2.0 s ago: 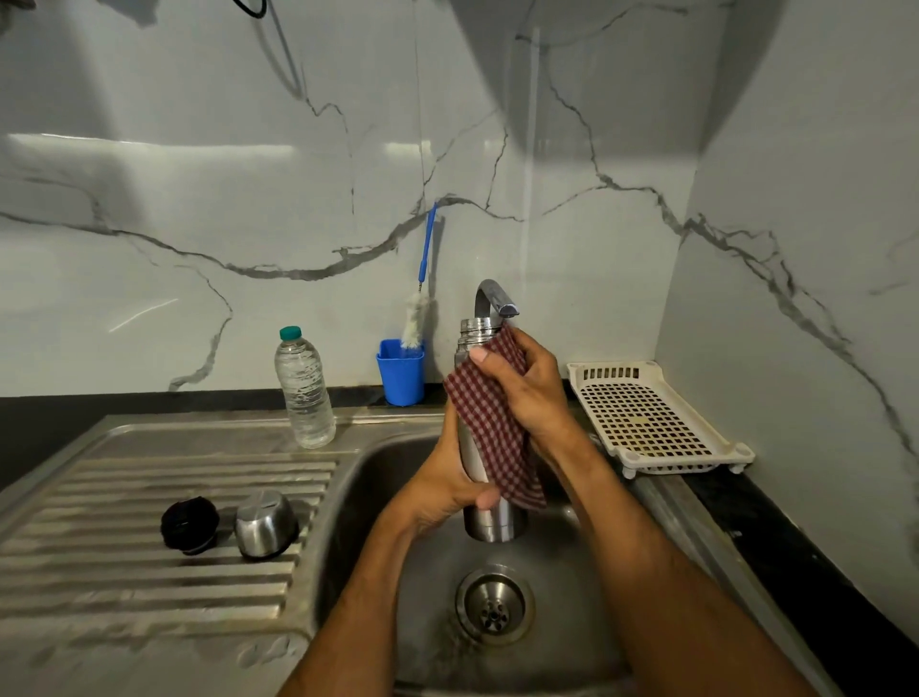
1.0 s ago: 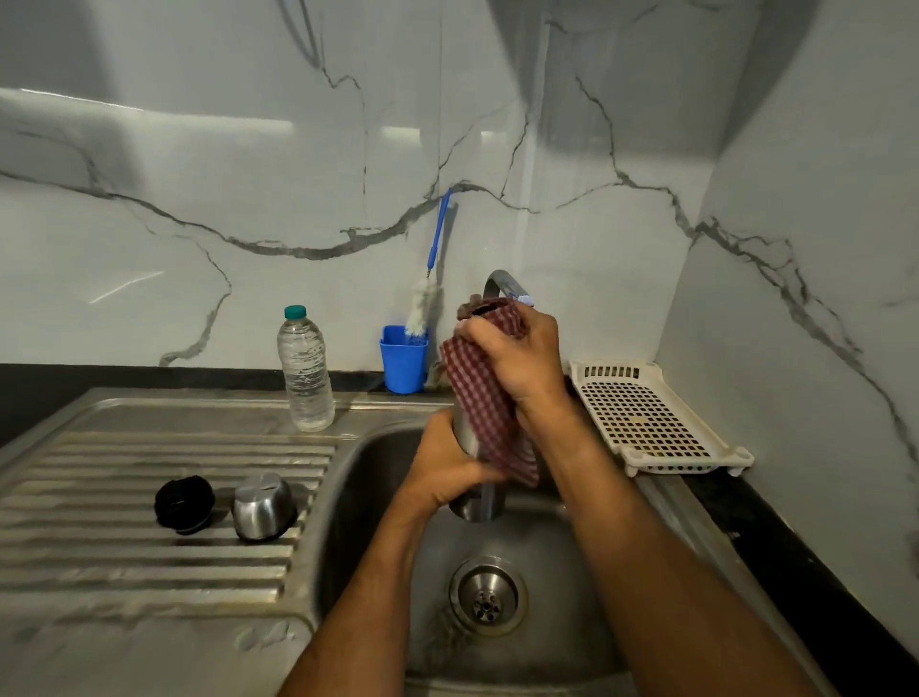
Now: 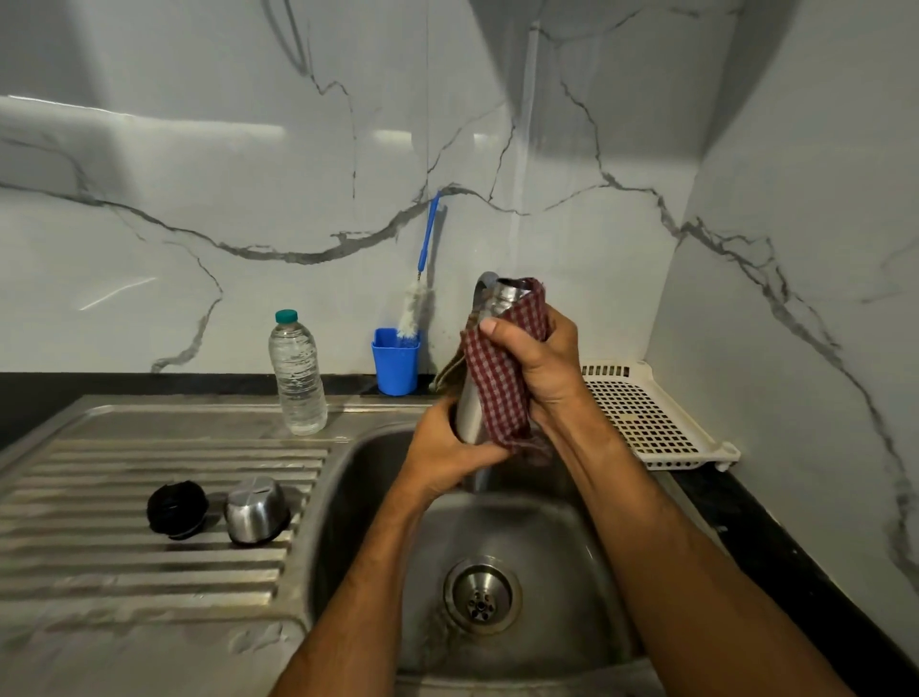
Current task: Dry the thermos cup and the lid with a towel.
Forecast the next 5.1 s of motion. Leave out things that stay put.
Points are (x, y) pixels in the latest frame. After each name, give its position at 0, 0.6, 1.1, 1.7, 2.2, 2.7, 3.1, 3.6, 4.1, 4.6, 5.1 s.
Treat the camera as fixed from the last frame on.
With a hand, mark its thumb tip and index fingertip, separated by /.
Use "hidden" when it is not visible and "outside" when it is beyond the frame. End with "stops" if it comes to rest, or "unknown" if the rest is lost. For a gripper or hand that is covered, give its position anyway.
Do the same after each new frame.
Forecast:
stainless steel thermos flask: (491, 377) (492, 361) (494, 360) (477, 344) (441, 386) (446, 373) (450, 358) (450, 363) (449, 362) (312, 360) (12, 445)
red checkered towel: (504, 369) (504, 373) (507, 379) (487, 405) (482, 454) (486, 469) (491, 455) (490, 468) (483, 480) (427, 450) (258, 465)
left hand: (520, 450)/(479, 393) (512, 469)/(494, 416) (512, 463)/(487, 407) (486, 458)/(484, 387) (473, 365)/(450, 342) (484, 346)/(455, 331) (483, 336)/(451, 321) (486, 342)/(447, 325) (485, 345)/(445, 323) (355, 327)/(303, 303) (60, 400)/outside
right hand: (481, 321)/(491, 306) (481, 330)/(479, 304) (476, 336)/(484, 314) (454, 401)/(476, 357) (442, 454)/(459, 386) (477, 388)/(446, 410) (505, 403)/(501, 415) (501, 404)/(491, 420) (476, 418)/(465, 428) (418, 397)/(412, 403) (240, 404)/(239, 409)

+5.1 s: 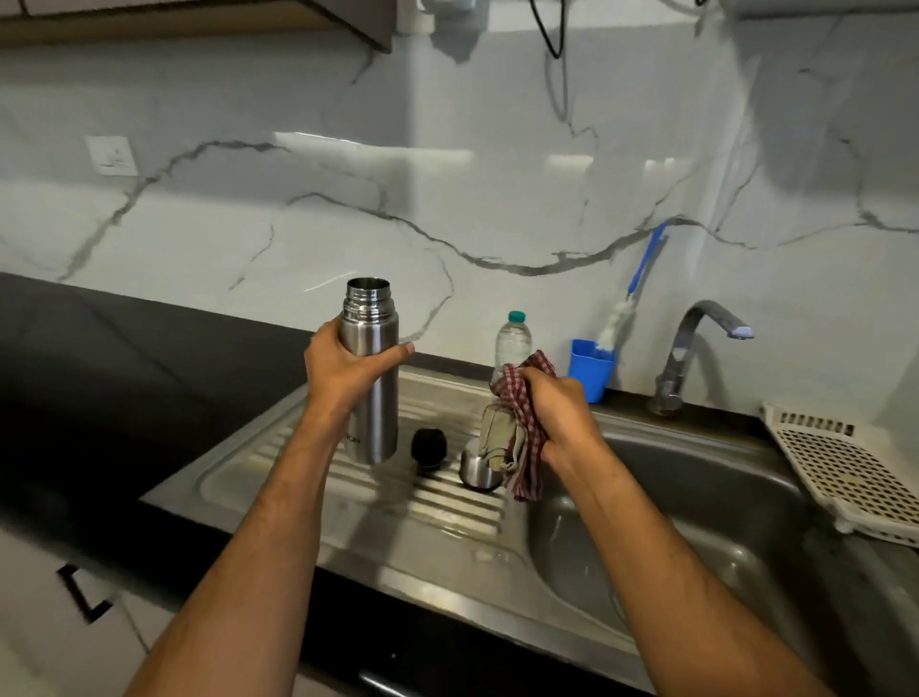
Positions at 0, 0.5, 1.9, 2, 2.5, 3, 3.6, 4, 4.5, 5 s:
stainless steel thermos flask: (370, 374) (317, 403) (320, 400) (324, 412) stops
red checkered towel: (517, 425) (468, 436) (483, 436) (488, 437) (543, 439) (583, 442) (594, 435) (650, 408) (687, 424) (678, 429)
black thermos stopper lid: (428, 447) (428, 447) (428, 447) (428, 447) (428, 447) (433, 446) (453, 406) (612, 394) (659, 422) hidden
left hand: (413, 349)/(375, 331) (350, 378)/(308, 363) (336, 382)/(280, 351) (329, 384)/(274, 354) (417, 408)/(375, 373) (459, 452)/(427, 414) (480, 425)/(457, 388) (638, 405)/(631, 364) (681, 422)/(689, 408) (668, 408)/(679, 419)
right hand: (513, 376)/(507, 380) (463, 387)/(457, 389) (482, 380)/(479, 384) (488, 378)/(485, 382) (543, 372)/(537, 382) (593, 374)/(583, 380) (627, 365)/(597, 377) (717, 366)/(640, 361) (707, 408)/(701, 399) (691, 412)/(674, 417)

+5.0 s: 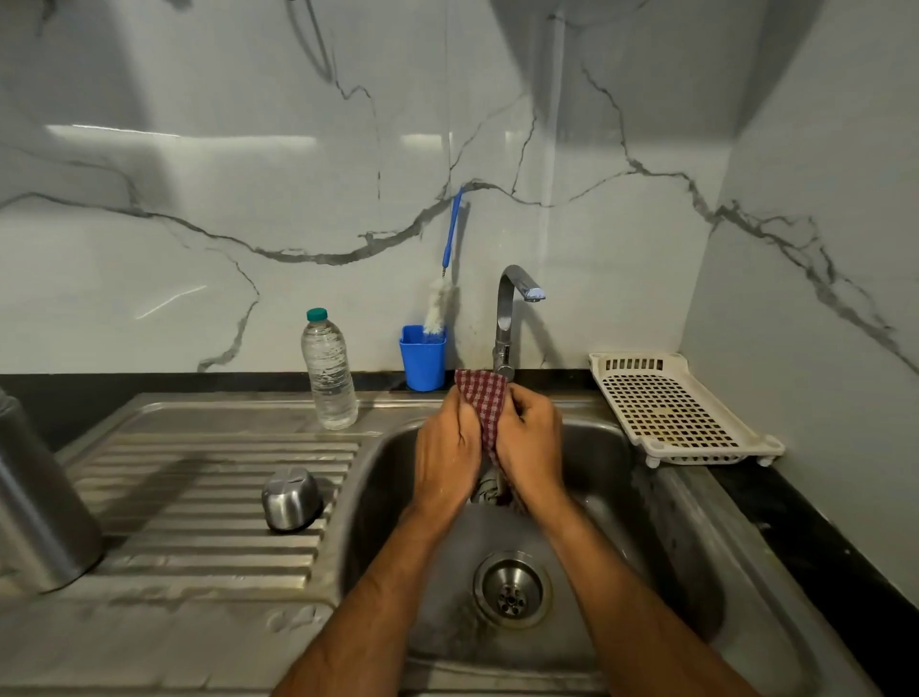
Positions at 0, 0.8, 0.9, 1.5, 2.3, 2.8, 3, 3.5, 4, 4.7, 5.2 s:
red checkered towel: (482, 410) (482, 417) (483, 418) (501, 436) (534, 409) (500, 441) (501, 441) (535, 437) (511, 475) (525, 439) (489, 420)
black thermos stopper lid: hidden hidden hidden (470, 404) (438, 402) (467, 418) (467, 416) (474, 407) (472, 422) (440, 410) (450, 410)
left hand: (465, 390)/(482, 399) (468, 385)/(485, 402) (460, 384)/(479, 404) (487, 384)/(482, 408) (477, 405)/(431, 385) (495, 434)/(477, 386) (493, 427)/(476, 377) (487, 421)/(470, 389) (460, 403)/(482, 403) (446, 400)/(435, 393) (476, 424)/(447, 390)
right hand: (492, 388)/(480, 397) (490, 392)/(482, 394) (487, 392)/(478, 395) (487, 391)/(477, 408) (534, 381)/(525, 379) (492, 411)/(492, 394) (489, 408)/(486, 391) (540, 404)/(527, 366) (472, 420)/(475, 384) (516, 375)/(510, 381) (487, 410)/(475, 393)

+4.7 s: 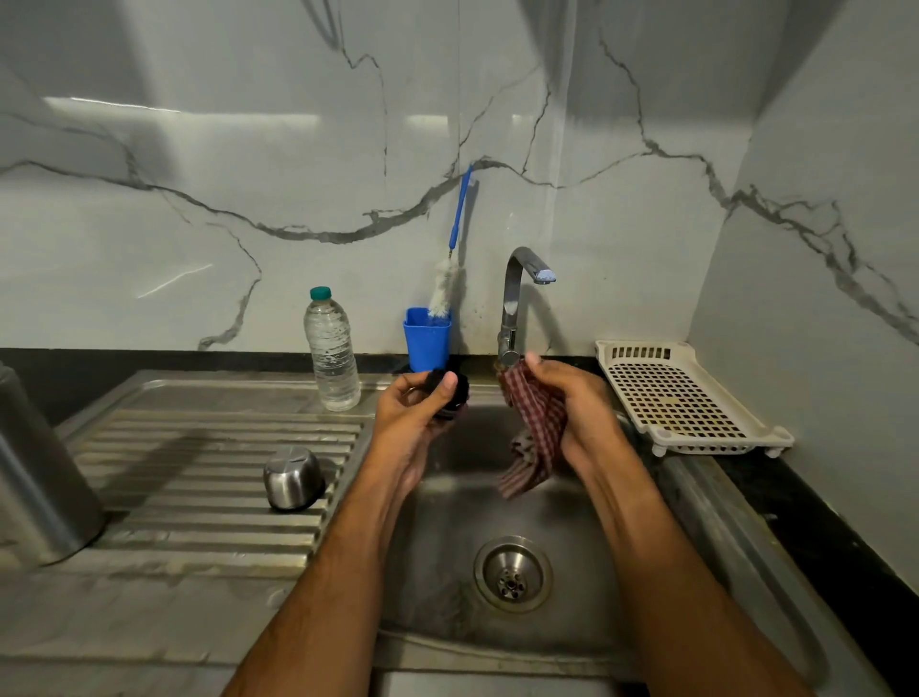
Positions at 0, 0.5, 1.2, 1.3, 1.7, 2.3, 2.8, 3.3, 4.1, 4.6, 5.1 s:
red checkered towel: (533, 424) (496, 404) (502, 416) (498, 418) (474, 437) (480, 434) (482, 438) (486, 442) (474, 452) (477, 451) (515, 461)
black thermos stopper lid: (447, 392) (456, 393) (437, 394) (437, 390) (452, 390) (463, 390) (459, 393) (482, 400) (476, 401) stops
left hand: (452, 383)/(441, 376) (482, 408)/(453, 373) (447, 375)/(439, 380) (437, 369)/(437, 369) (455, 385)/(459, 375) (465, 404)/(464, 365) (454, 396)/(462, 375) (484, 386)/(476, 382) (477, 424)/(483, 373) (484, 408)/(477, 367) (493, 421)/(484, 369)
right hand: (526, 359)/(518, 365) (494, 394)/(483, 376) (528, 383)/(534, 363) (518, 385)/(521, 367) (476, 400)/(492, 364) (487, 395)/(499, 370) (479, 402)/(481, 375) (496, 394)/(501, 373) (487, 396)/(485, 384) (496, 385)/(486, 389) (496, 369)/(494, 383)

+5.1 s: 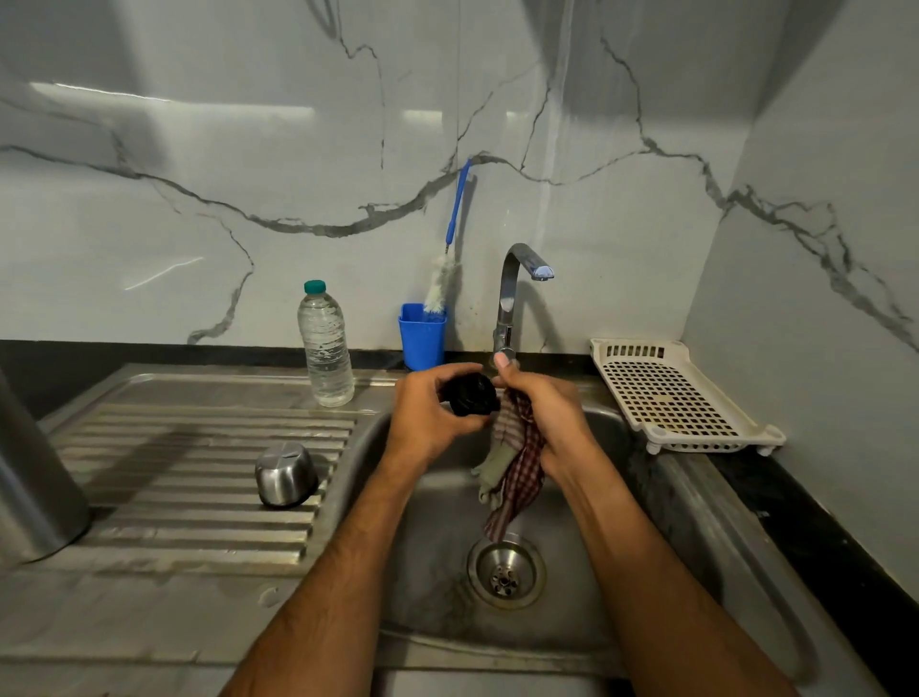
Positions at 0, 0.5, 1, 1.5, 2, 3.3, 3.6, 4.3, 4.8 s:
red checkered towel: (511, 457) (505, 452) (477, 458) (368, 451) (325, 464) (418, 449) (450, 433) (518, 397) (505, 397)
black thermos stopper lid: (470, 394) (468, 398) (403, 399) (203, 441) (168, 478) (177, 488) stops
small steel thermos cup: (286, 474) (286, 474) (286, 474) (286, 474) (286, 474) (295, 465) (344, 419) (475, 387) (477, 378)
left hand: (490, 417)/(480, 365) (483, 420)/(479, 369) (433, 420)/(410, 372) (244, 460)/(213, 420) (201, 500)/(175, 458) (315, 493)/(292, 453) (364, 420)/(325, 396) (465, 375)/(460, 368) (475, 390)/(494, 388)
right hand: (493, 365)/(490, 379) (485, 390)/(488, 382) (453, 398)/(454, 391) (332, 376)/(336, 374) (285, 389)/(294, 383) (425, 433)/(411, 387) (461, 401)/(462, 371) (535, 378)/(532, 356) (498, 388)/(522, 354)

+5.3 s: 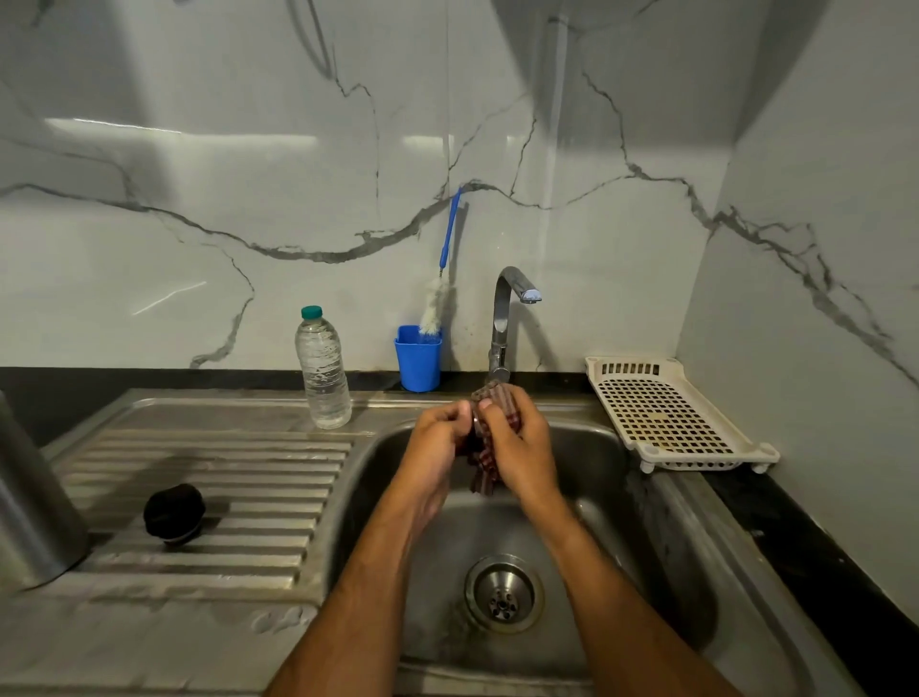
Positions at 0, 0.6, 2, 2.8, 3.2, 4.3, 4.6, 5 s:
red checkered towel: (490, 438) (503, 463) (500, 476) (501, 483) (491, 488) (482, 446) (451, 462) (483, 445)
small steel thermos cup: (475, 424) (494, 415) (502, 419) (506, 423) (482, 419) (462, 424) (455, 426) (466, 420)
left hand: (470, 409)/(490, 407) (500, 439)/(512, 440) (489, 440)/(507, 452) (489, 440)/(516, 425) (472, 404)/(475, 394) (453, 400)/(466, 405) (435, 395)/(469, 425) (460, 387)/(471, 406)
right hand: (487, 399)/(482, 389) (512, 389)/(493, 400) (515, 404)/(493, 417) (519, 426)/(497, 431) (502, 422)/(484, 427) (469, 427)/(465, 413) (438, 450)/(438, 454) (474, 418)/(466, 412)

